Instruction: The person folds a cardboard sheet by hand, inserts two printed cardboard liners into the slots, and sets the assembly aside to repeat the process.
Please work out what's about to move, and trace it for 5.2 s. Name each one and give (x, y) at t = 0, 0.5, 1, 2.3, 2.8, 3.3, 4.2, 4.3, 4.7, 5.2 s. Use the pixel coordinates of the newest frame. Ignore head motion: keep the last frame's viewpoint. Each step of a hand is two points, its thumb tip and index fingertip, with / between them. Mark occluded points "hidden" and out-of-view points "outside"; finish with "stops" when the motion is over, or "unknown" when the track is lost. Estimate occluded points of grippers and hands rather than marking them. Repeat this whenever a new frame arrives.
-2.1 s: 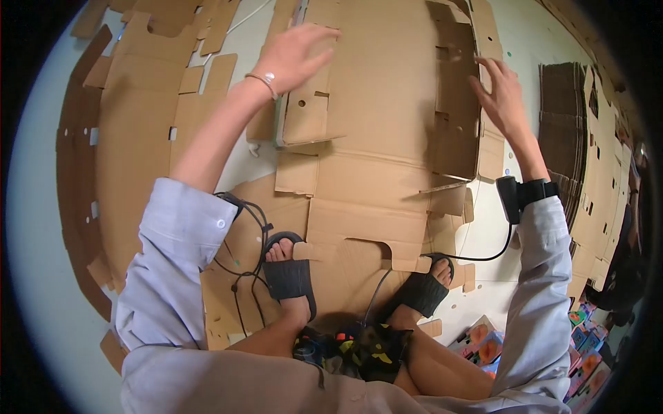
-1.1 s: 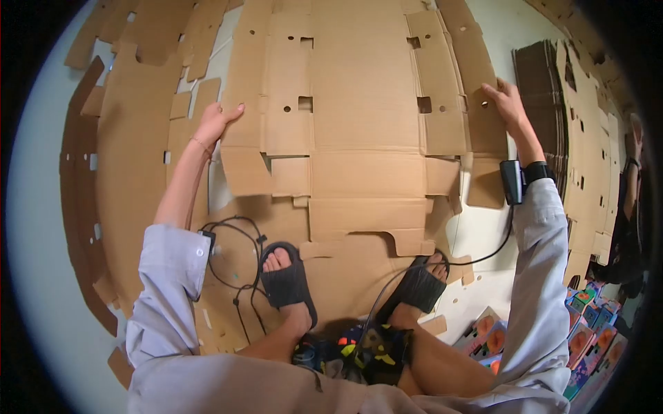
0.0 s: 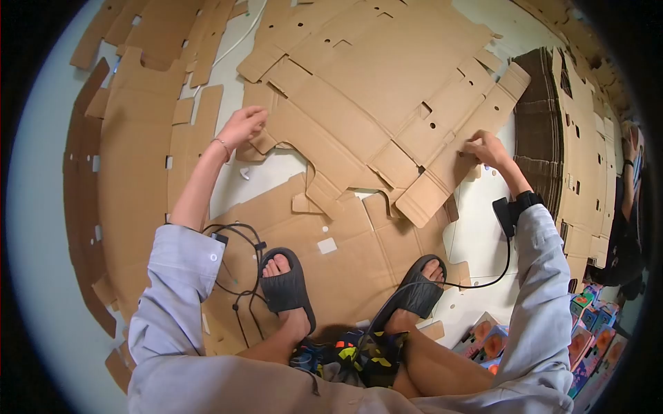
die-cut cardboard box sheet: (385, 78) (388, 76) (360, 83) (358, 98) (357, 103) (357, 107) (360, 95) stops
left hand: (266, 112)/(263, 110) (272, 124)/(260, 118) (254, 141)/(255, 150) (321, 156)/(304, 158) (325, 155)/(311, 154) (328, 155)/(322, 150) (227, 115)/(221, 115) (220, 128)/(214, 131) (221, 125)/(224, 110) (226, 135)/(229, 126)
right hand: (464, 146)/(474, 142) (464, 129)/(477, 119) (479, 117)/(480, 115) (394, 158)/(410, 171) (384, 159)/(395, 161) (386, 158)/(388, 156) (476, 129)/(481, 117) (483, 139)/(486, 129) (488, 157)/(482, 127) (481, 147)/(479, 143)

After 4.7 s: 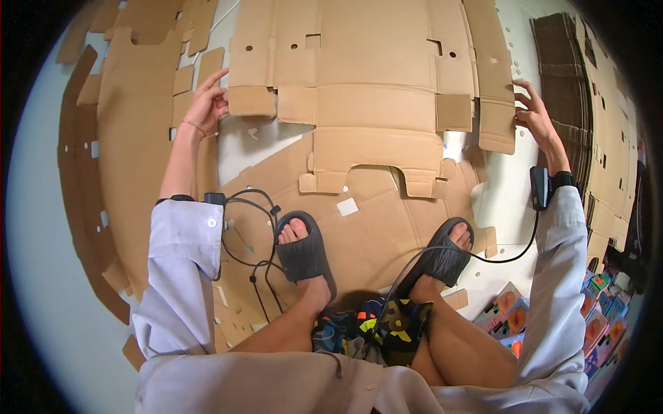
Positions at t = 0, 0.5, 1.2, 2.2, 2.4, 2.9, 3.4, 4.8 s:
die-cut cardboard box sheet: (375, 43) (375, 45) (375, 46) (374, 52) (375, 50) (376, 54) (376, 61) (378, 28)
left hand: (223, 86)/(225, 71) (229, 96)/(232, 87) (245, 77)/(241, 81) (313, 72)/(299, 78) (308, 68)/(296, 78) (275, 147)/(266, 157) (304, 197)/(304, 193) (340, 61)/(326, 44)
right hand: (519, 115)/(510, 82) (512, 103)/(508, 99) (498, 91)/(502, 93) (440, 77)/(450, 83) (439, 78)/(452, 85) (503, 124)/(497, 140) (449, 189)/(454, 198) (422, 68)/(435, 52)

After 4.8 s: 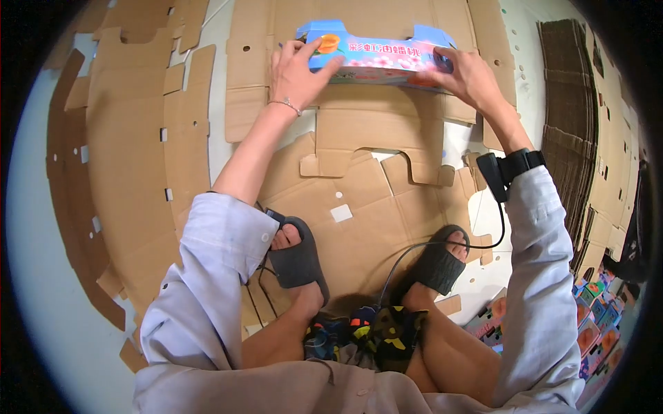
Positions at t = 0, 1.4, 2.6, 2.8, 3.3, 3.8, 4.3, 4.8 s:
die-cut cardboard box sheet: (378, 26) (378, 41) (375, 50) (376, 50) (377, 44) (379, 32) (388, 22) hidden
left hand: (336, 62)/(322, 43) (349, 151)/(349, 113) (323, 156)/(335, 109) (316, 169)/(337, 113) (230, 90)/(229, 94) (240, 85)/(249, 87) (269, 95)/(264, 80) (397, 5)/outside
right hand: (424, 72)/(439, 54) (413, 140)/(419, 104) (448, 157)/(436, 117) (449, 159)/(439, 117) (502, 104)/(518, 102) (485, 112)/(494, 72) (474, 72)/(477, 52) unknown

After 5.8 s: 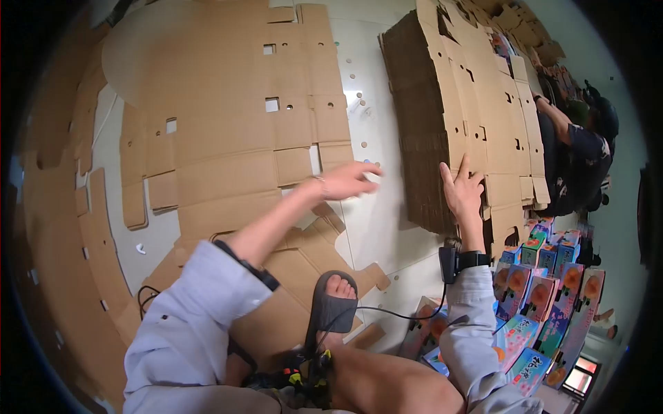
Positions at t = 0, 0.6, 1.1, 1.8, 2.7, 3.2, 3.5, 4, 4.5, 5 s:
die-cut cardboard box sheet: (223, 103) (224, 99) (213, 110) (213, 110) (214, 111) (214, 108) (216, 108) (205, 105) (216, 101) (215, 99)
left hand: (377, 188)/(381, 176) (169, 187)/(174, 178) (167, 199)/(167, 177) (138, 216)/(126, 199) (118, 195)/(111, 186) (112, 194)/(119, 180) (114, 185)/(122, 182) (112, 168)/(124, 157) (180, 142)/(154, 117) (146, 155)/(142, 149)
right hand: (442, 167)/(471, 157) (457, 187)/(477, 183) (446, 187)/(469, 175) (330, 136)/(343, 125) (336, 117)/(343, 109) (339, 99)/(324, 101) (292, 90)/(291, 88) (279, 87)/(292, 80) (280, 104)/(296, 83) (288, 106)/(303, 86)

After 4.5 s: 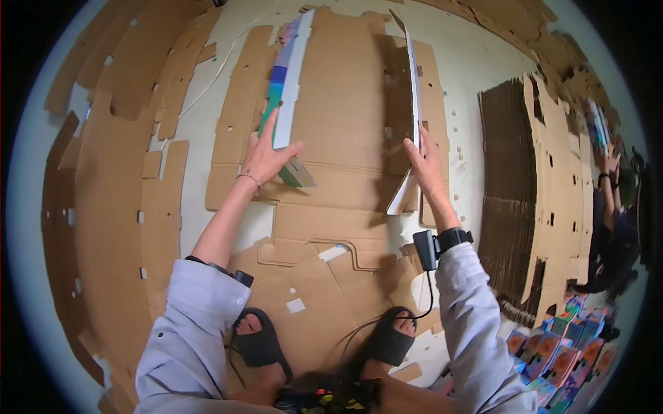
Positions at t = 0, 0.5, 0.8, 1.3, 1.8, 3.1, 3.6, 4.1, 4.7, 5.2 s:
die-cut cardboard box sheet: (342, 119) (341, 117) (340, 118) (338, 120) (342, 71) (336, 144) (339, 144) (347, 142) (341, 125) (344, 124)
left hand: (300, 147)/(273, 111) (255, 146)/(245, 138) (253, 143)/(251, 136) (286, 161)/(251, 131) (262, 77)/(229, 57) (271, 191)/(246, 159) (266, 189)/(243, 164) (232, 148)/(228, 135) (285, 159)/(279, 132) (266, 150)/(257, 126)
right hand: (407, 143)/(419, 127) (412, 147)/(423, 130) (409, 149)/(422, 125) (387, 155)/(412, 133) (432, 86)/(469, 67) (397, 185)/(419, 155) (399, 186)/(419, 158) (418, 159)/(438, 140) (382, 165)/(403, 141) (394, 160)/(413, 137)

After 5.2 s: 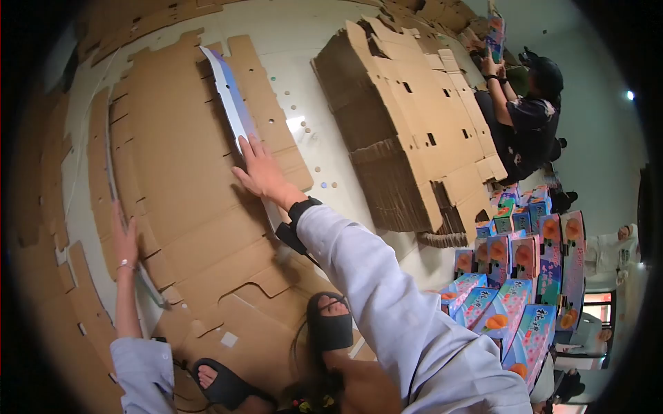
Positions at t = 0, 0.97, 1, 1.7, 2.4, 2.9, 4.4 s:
die-cut cardboard box sheet: (178, 160) (183, 168) (184, 168) (186, 174) (186, 168) (187, 166) (187, 172)
left hand: (131, 218)/(116, 200) (113, 229)/(109, 226) (113, 228)/(109, 226) (138, 232)/(120, 223) (135, 228)/(124, 221) (135, 228)/(123, 221) (123, 235)/(122, 228)
right hand: (234, 169)/(243, 138) (390, 134)/(405, 139) (391, 134)/(405, 138) (273, 176)/(288, 157) (457, 336)/(474, 313) (461, 323)/(466, 317) (385, 117)/(411, 104)

